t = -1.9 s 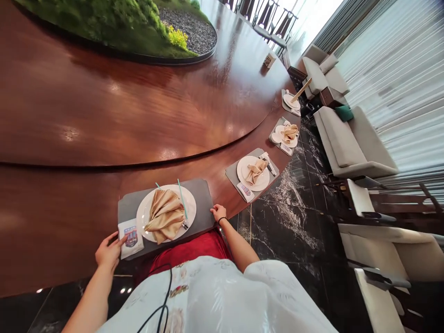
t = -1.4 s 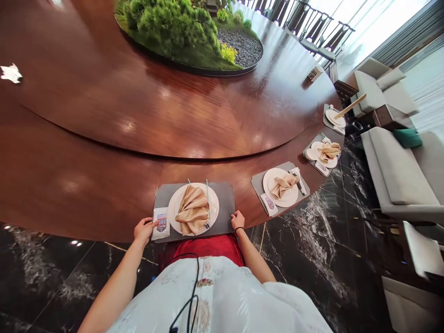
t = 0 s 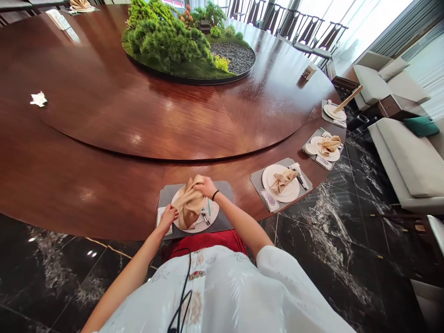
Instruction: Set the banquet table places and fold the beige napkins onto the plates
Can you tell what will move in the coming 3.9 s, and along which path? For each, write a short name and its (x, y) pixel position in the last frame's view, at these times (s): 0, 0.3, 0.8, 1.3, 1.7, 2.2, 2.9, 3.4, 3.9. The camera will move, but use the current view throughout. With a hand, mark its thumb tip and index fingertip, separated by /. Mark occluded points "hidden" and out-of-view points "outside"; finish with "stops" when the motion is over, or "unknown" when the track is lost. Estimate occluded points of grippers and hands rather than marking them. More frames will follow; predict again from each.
beige cloth napkin: (190, 202) (219, 157) (235, 166) stops
small white saucer: hidden (190, 210) (189, 212) (173, 211) (161, 193) (164, 193) stops
white chopstick rest: hidden hidden hidden hidden (205, 193) (222, 207) (222, 209) (220, 212) (221, 209)
left hand: (177, 207)/(179, 205) (185, 212)/(183, 206) (184, 214)/(183, 207) (174, 213)/(172, 206) (158, 202)/(154, 197) (165, 217)/(166, 213) (178, 219)/(176, 214) (181, 217)/(178, 221) (169, 231)/(167, 218)
right hand: (193, 187)/(194, 187) (227, 146)/(226, 146) (195, 204)/(197, 197) (178, 213)/(182, 198) (203, 199)/(207, 192) (219, 211)/(222, 208) (218, 214)/(221, 212) (218, 216)/(221, 215) (219, 212)/(223, 212)

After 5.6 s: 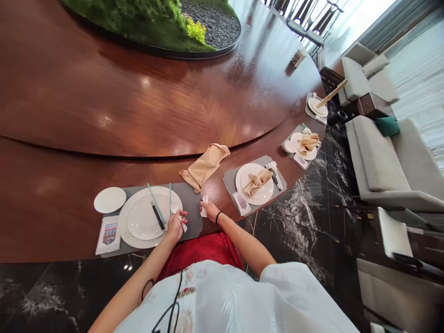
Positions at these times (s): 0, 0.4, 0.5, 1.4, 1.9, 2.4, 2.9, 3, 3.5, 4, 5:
white chopstick rest: (203, 208) (194, 202) (194, 202) (189, 196) stops
white ceramic spoon: (182, 222) (176, 218) (175, 218) (165, 231) (192, 206) (193, 203) stops
pair of teal chopsticks: (164, 205) (164, 205) (164, 205) (164, 205) (164, 205) (164, 205) (164, 205) (164, 205) (165, 205) (173, 201) (199, 210)
pair of black chopsticks: (159, 217) (159, 217) (159, 217) (159, 217) (159, 217) (159, 217) (159, 217) (159, 217) (164, 215) (170, 213) (188, 211)
slim white paper packet: (206, 200) (200, 195) (201, 194) (196, 193) (201, 194) (202, 194) (202, 193) (203, 192) (164, 206) (176, 202) (199, 205)
left hand: (182, 210)/(182, 212) (180, 214)/(181, 218) (181, 213)/(182, 217) (172, 226)/(172, 229) (194, 209)/(194, 209) (196, 208)/(195, 205) (195, 211)/(192, 203) (191, 212)/(188, 205) (168, 217)/(163, 219) (175, 213)/(174, 216) (188, 211)/(186, 208)
right hand: (198, 203)/(201, 204) (202, 199)/(202, 199) (202, 199)/(202, 198) (193, 200)/(194, 192) (198, 199)/(197, 192) (199, 198)/(198, 192) (199, 198)/(198, 191) (200, 197)/(200, 191) (163, 211)/(170, 207) (173, 206)/(177, 207) (198, 205)/(200, 209)

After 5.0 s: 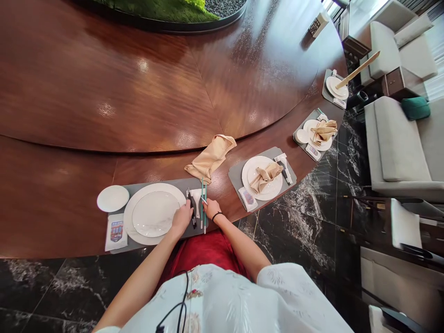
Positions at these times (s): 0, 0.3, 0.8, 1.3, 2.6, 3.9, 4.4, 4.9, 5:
beige cloth napkin: (211, 157) (211, 157) (216, 149) (220, 119) stops
slim white paper packet: (204, 202) (206, 192) (216, 139) (192, 167) (202, 176) (192, 199) (194, 196) (210, 206) (211, 209)
left hand: (192, 208)/(190, 206) (191, 224)/(193, 217) (192, 232)/(198, 218) (193, 230)/(196, 223) (202, 232)/(208, 224) (191, 234)/(195, 226) (191, 231)/(195, 225) (206, 233)/(202, 229) (207, 232)/(203, 228)
right hand: (203, 202)/(205, 205) (204, 193)/(209, 193) (210, 140)/(212, 142) (193, 175)/(189, 171) (202, 181)/(203, 179) (195, 205)/(193, 192) (197, 202)/(191, 192) (207, 211)/(209, 210) (207, 215)/(209, 214)

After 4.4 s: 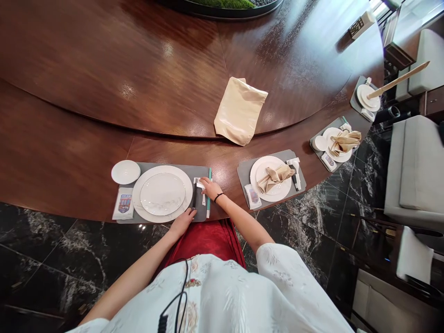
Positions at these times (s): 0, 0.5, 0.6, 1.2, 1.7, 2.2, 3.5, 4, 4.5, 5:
beige cloth napkin: (240, 111) (240, 111) (240, 111) (240, 111) (240, 111) (240, 111) (240, 112) (224, 88) (169, 6) hidden
slim white paper packet: (201, 185) (214, 197) (214, 200) (213, 201) (214, 201) (199, 204) (196, 210) stops
left hand: (192, 217)/(197, 212) (206, 222)/(203, 218) (208, 222)/(204, 217) (207, 220)/(205, 217) (207, 219)/(204, 218) (200, 210)/(204, 213) (133, 220)/(138, 217) unknown
right hand: (203, 191)/(198, 180) (210, 201)/(212, 201) (210, 205)/(211, 205) (209, 206)/(210, 205) (211, 203)/(210, 204) (202, 203)/(194, 203) (243, 136)/(247, 139) unknown

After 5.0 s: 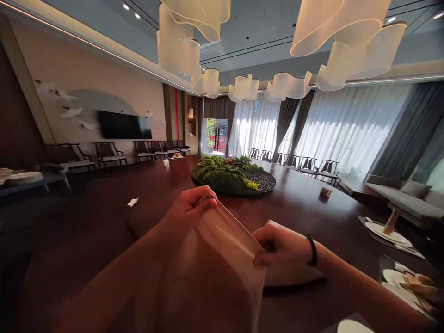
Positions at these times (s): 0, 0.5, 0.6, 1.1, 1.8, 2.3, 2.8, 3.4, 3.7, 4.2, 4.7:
beige cloth napkin: (212, 268) outside outside outside (204, 261) (215, 240) (229, 269) (235, 194) (228, 227) (227, 234) (226, 234)
right hand: (255, 265)/(256, 261) (284, 224)/(275, 227) (290, 242)/(275, 246) (265, 278)/(254, 273) (268, 266)/(257, 260) (271, 209)/(271, 208) (255, 207)/(253, 200) (254, 196)/(252, 196) (244, 251)/(242, 252) (246, 265)/(243, 265) (236, 270)/(232, 260)

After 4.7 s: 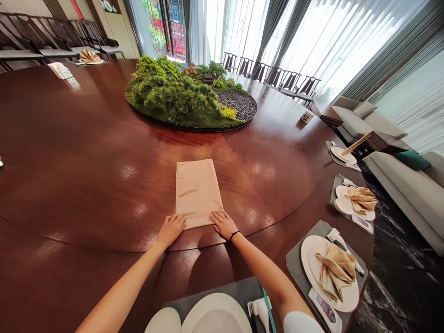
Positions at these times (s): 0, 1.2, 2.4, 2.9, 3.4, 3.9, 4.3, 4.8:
beige cloth napkin: (198, 193) (198, 195) (196, 202) (196, 219) (196, 215) (199, 222) (192, 245) (199, 273)
left hand: (186, 226)/(187, 221) (196, 223)/(195, 216) (180, 221)/(185, 217) (172, 230)/(173, 229) (192, 228)/(191, 221) unknown
right hand: (214, 227)/(209, 217) (213, 222)/(210, 213) (209, 220)/(205, 213) (220, 220)/(219, 217) (219, 217)/(216, 210) (220, 214)/(215, 211) (217, 239)/(215, 232) (219, 263)/(219, 255)

